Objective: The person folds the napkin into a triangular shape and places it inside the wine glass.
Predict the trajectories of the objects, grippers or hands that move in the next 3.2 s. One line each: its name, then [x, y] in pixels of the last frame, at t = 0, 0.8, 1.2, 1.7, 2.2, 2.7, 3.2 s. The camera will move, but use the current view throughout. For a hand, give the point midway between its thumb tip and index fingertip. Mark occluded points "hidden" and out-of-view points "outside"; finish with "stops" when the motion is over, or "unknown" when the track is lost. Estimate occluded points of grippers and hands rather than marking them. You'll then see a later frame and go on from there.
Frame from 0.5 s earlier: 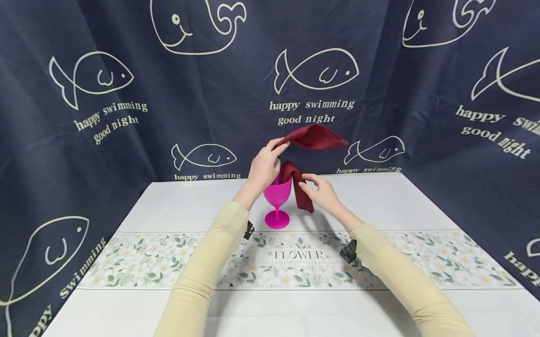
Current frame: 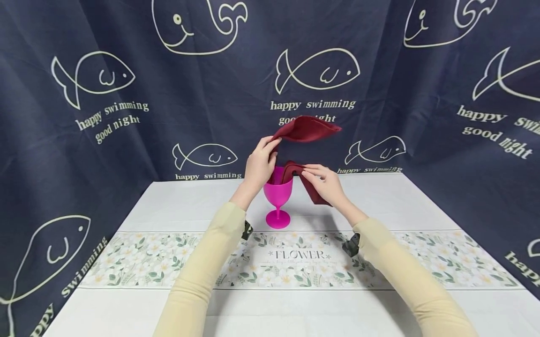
dark red cloth napkin: [289, 169] [268, 173] stops
left hand: [283, 144] [260, 146] [252, 147] [246, 153] [247, 154] [247, 161] [249, 164]

